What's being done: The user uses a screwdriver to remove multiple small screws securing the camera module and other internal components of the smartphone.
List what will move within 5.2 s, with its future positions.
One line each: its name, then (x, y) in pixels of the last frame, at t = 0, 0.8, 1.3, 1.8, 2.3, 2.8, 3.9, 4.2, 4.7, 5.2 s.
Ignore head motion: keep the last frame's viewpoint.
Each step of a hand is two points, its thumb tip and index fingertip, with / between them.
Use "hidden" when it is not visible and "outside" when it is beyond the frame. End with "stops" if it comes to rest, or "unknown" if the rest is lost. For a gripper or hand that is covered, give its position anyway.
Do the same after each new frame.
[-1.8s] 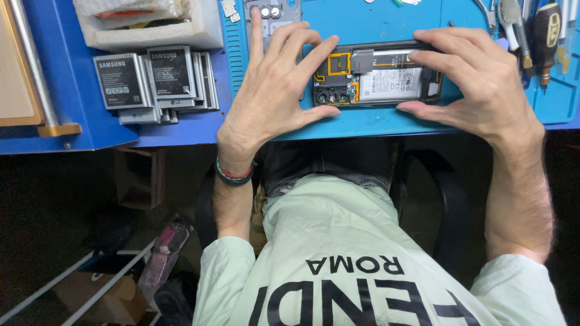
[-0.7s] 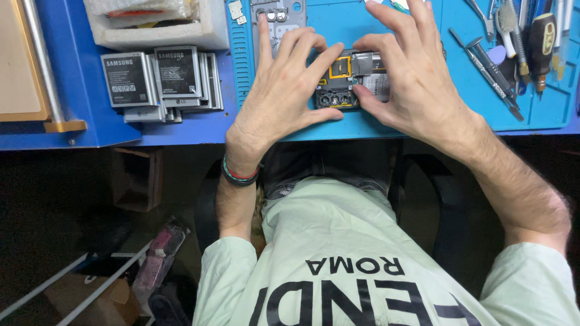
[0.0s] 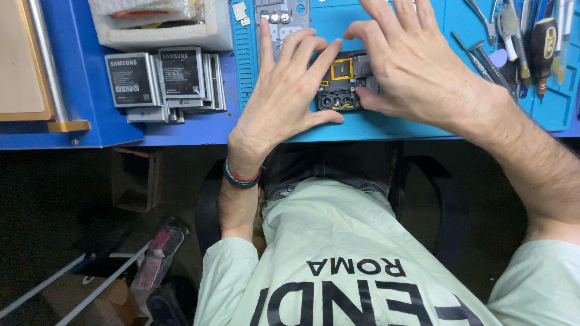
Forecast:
black phone midframe: (370, 80) (380, 81) (381, 79) (383, 79) (381, 79) (380, 79) (390, 86) (392, 115) (389, 96) (321, 66)
left hand: (342, 123)/(338, 42) (342, 123)/(339, 47) (345, 120)/(342, 43) (344, 117)/(345, 44) (340, 115)/(343, 42) (339, 117)/(339, 44) (338, 115)/(350, 44) (335, 115)/(341, 97) (298, 55)/(281, 25) (302, 78)/(314, 86)
right hand: (363, 82)/(354, 31) (408, 49)/(393, 26) (383, 70)/(397, 26) (369, 94)/(372, 87) (364, 94)/(367, 90) (359, 88)/(374, 84) (433, 91)/(447, 56) (445, 122)/(453, 112) (401, 169)/(393, 179) (327, 137)/(322, 138)

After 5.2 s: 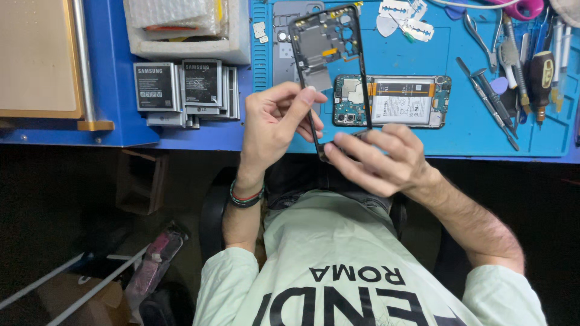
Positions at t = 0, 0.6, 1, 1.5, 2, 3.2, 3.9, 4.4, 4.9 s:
black phone midframe: (332, 83) (296, 58) stops
opened phone body with battery and circuit board: (391, 101) (391, 101) (391, 101) (391, 101) (391, 101) (391, 101) (391, 101) (400, 99) (419, 73)
left hand: (314, 93)/(324, 101) (273, 72)/(265, 49) (272, 65)/(269, 49) (271, 65)/(267, 53) (273, 64)/(260, 51) (349, 132)/(347, 71) (348, 134)/(347, 74) (355, 130)/(336, 78) (375, 125)/(336, 41)
right hand: (334, 150)/(329, 150) (299, 126)/(300, 109) (299, 117)/(299, 100) (295, 113)/(297, 98) (353, 97)/(362, 82) (361, 102)/(368, 101) (394, 89)/(404, 90) (404, 92)/(413, 66) (444, 64)/(441, 62)

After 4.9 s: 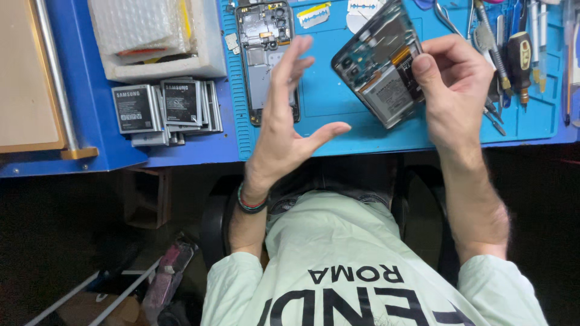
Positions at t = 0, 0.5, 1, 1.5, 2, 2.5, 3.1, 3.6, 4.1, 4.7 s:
opened phone body with battery and circuit board: (385, 71) (365, 78) (405, 51) (401, 55) (371, 80) (365, 82) (357, 79) (344, 91) (341, 92) (346, 89)
double-ended metal pry spatula: (489, 116) (489, 116) (489, 116) (489, 116) (489, 116) (489, 116) (489, 116) (470, 72) (487, 80) outside
left hand: (350, 126)/(299, 47) (347, 88)/(355, 75) (357, 152)/(356, 128) (307, 162)/(308, 149) (369, 89)/(388, 76) (351, 85)/(378, 73) (345, 86)/(362, 76) (317, 75)/(380, 68) (317, 75)/(383, 69) (316, 75)/(386, 65)
right hand: (414, 58)/(414, 55) (400, 89)/(403, 84) (409, 95)/(420, 70) (404, 99)/(418, 76) (389, 119)/(396, 91) (478, 83)/(491, 81) (465, 91)/(478, 76) (488, 92)/(500, 95) (470, 88)/(470, 87) (418, 53)/(433, 55)

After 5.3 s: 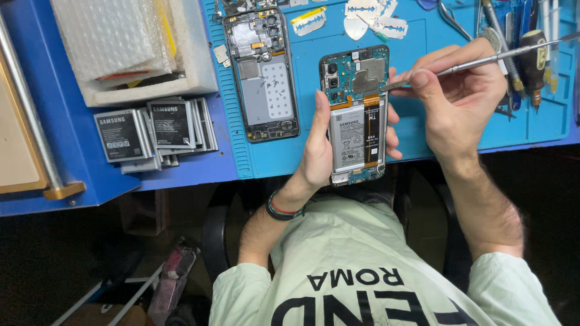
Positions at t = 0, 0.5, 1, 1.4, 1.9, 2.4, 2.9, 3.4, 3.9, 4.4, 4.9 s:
opened phone body with battery and circuit board: (355, 116) (357, 115) (356, 116) (356, 118) (356, 117) (352, 114) (352, 113) (349, 111) (327, 62) (330, 63) (324, 70)
double-ended metal pry spatula: (485, 61) (485, 62) (483, 51) (479, 44) (469, 45) (487, 68) (487, 69) (507, 80) (511, 93) (508, 96) (440, 189)
left hand: (319, 95)/(391, 85) (321, 99)/(394, 114) (318, 96)/(394, 102) (317, 94)/(394, 118) (316, 92)/(394, 104) (345, 98)/(379, 70) (332, 91)/(380, 68) (327, 90)/(378, 65) (274, 38)/(361, 30) (275, 39)/(361, 30) (275, 56)/(340, 32)
right hand: (415, 67)/(432, 70) (415, 67)/(431, 71) (413, 65)/(429, 66) (412, 65)/(425, 64) (410, 75)/(417, 70) (425, 108)/(431, 99) (423, 109)/(431, 100) (454, 80)/(468, 80) (452, 90)/(464, 92) (456, 91)/(468, 92) (397, 158)/(405, 158)

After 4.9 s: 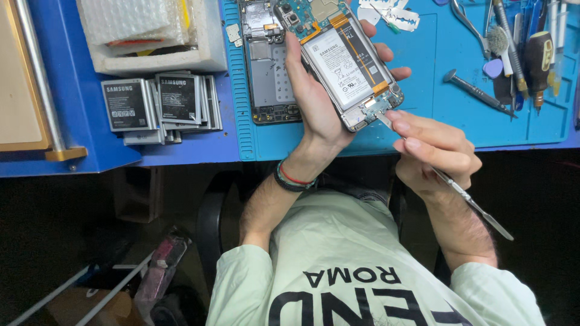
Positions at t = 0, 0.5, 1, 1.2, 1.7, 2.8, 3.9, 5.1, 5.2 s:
opened phone body with battery and circuit board: (337, 54) (337, 54) (337, 54) (340, 53) (343, 52) (366, 80) (384, 95) (365, 112) (363, 115)
double-ended metal pry spatula: (444, 177) (417, 171) (406, 172) (407, 174) (406, 175) (521, 85) (496, 73) stops
left hand: (290, 37)/(357, 16) (290, 37)/(368, 27) (290, 38)/(365, 30) (294, 39)/(367, 28) (295, 37)/(374, 31) (320, 67)/(413, 64) (334, 77)/(432, 95) (340, 84)/(396, 85) (336, 86)/(397, 88)
right hand: (403, 146)/(411, 146) (388, 132)/(395, 140) (381, 138)/(387, 141) (382, 141)/(386, 142) (381, 140)/(386, 144) (502, 63)/(511, 62) (513, 56)/(513, 57) (556, 45)/(563, 40) (555, 38)/(563, 37)

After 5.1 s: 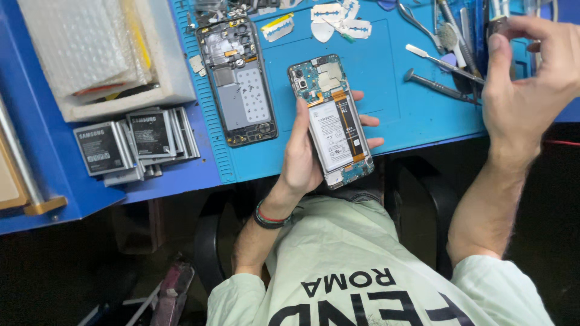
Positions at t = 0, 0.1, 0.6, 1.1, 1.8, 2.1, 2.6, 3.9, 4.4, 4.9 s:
small white cleaning brush: (448, 37) (448, 37) (450, 32) (460, 26) (396, 61) (380, 91) (378, 100) (388, 45) (358, 46) (346, 72)
left hand: (302, 99)/(357, 92) (299, 101)/(358, 94) (330, 103)/(374, 114) (333, 102)/(372, 108) (290, 91)/(362, 102) (295, 93)/(366, 110) (301, 97)/(372, 118) (297, 99)/(368, 101) (288, 103)/(340, 64) (288, 103)/(343, 67)
right hand: (500, 34)/(505, 29) (499, 27)/(506, 25) (454, 38)/(466, 21) (473, 28)/(476, 11) (420, 52)/(414, 52) (397, 75)/(391, 75) (398, 67)/(394, 72) (405, 39)/(406, 30) (369, 35)/(369, 33) (372, 43)/(370, 41)

